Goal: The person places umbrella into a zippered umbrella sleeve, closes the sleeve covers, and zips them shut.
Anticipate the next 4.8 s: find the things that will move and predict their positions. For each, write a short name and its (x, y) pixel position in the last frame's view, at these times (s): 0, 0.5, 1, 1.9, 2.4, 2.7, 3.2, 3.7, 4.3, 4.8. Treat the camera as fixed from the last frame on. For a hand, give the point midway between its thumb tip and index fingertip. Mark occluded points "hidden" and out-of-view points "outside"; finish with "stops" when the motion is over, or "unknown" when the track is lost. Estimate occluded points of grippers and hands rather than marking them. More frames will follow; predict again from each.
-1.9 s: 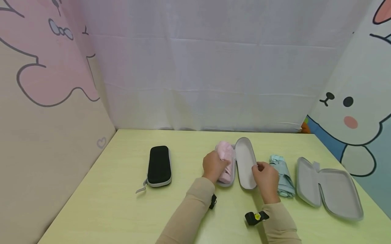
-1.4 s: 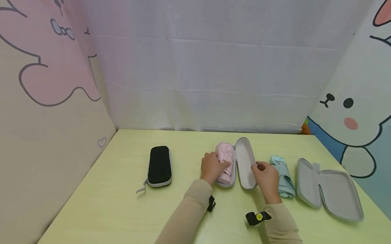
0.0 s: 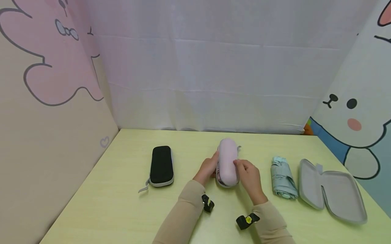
right hand: (235, 161) (230, 165) (232, 165) (241, 156) (238, 154) (239, 155) (238, 156) (237, 158) stops

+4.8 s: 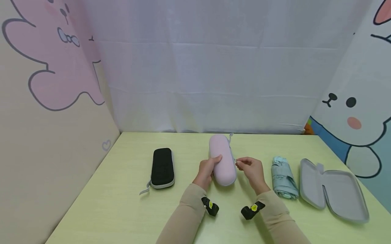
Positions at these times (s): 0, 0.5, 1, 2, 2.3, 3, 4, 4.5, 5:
right hand: (236, 161) (236, 162) (236, 164) (237, 167) stops

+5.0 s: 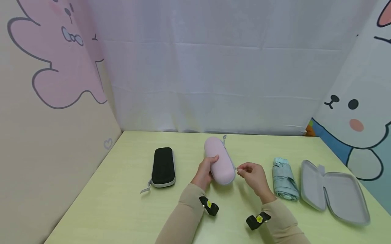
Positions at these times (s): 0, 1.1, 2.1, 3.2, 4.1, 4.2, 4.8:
pink zippered umbrella case: (219, 161) (217, 158) (214, 156) (213, 155) stops
left hand: (216, 157) (216, 157) (211, 153) (208, 152) stops
right hand: (237, 169) (236, 170) (237, 169) (241, 165) stops

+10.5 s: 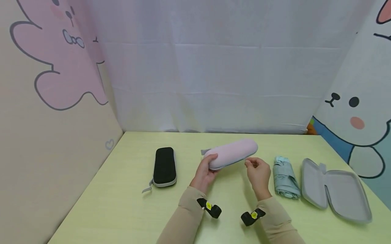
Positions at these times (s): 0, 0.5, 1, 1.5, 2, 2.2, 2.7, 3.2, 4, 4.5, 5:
pink zippered umbrella case: (230, 155) (233, 161) (228, 162) (224, 157) (224, 160) (224, 161) (221, 159) (217, 157) (212, 155) stops
left hand: (215, 154) (227, 170) (225, 166) (222, 160) (221, 163) (220, 163) (217, 160) (214, 157) (210, 154) stops
right hand: (247, 160) (248, 158) (246, 159) (239, 161) (239, 162) (239, 161) (238, 163) (237, 164) (237, 165) (241, 163) (242, 163)

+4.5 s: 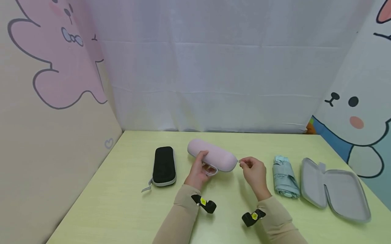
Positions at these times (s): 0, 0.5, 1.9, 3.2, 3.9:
pink zippered umbrella case: (212, 155) (211, 153) (210, 151) (217, 164) (216, 163)
left hand: (207, 153) (208, 151) (206, 149) (210, 158) (254, 159)
right hand: (240, 162) (241, 163) (227, 166) (236, 168) (268, 163)

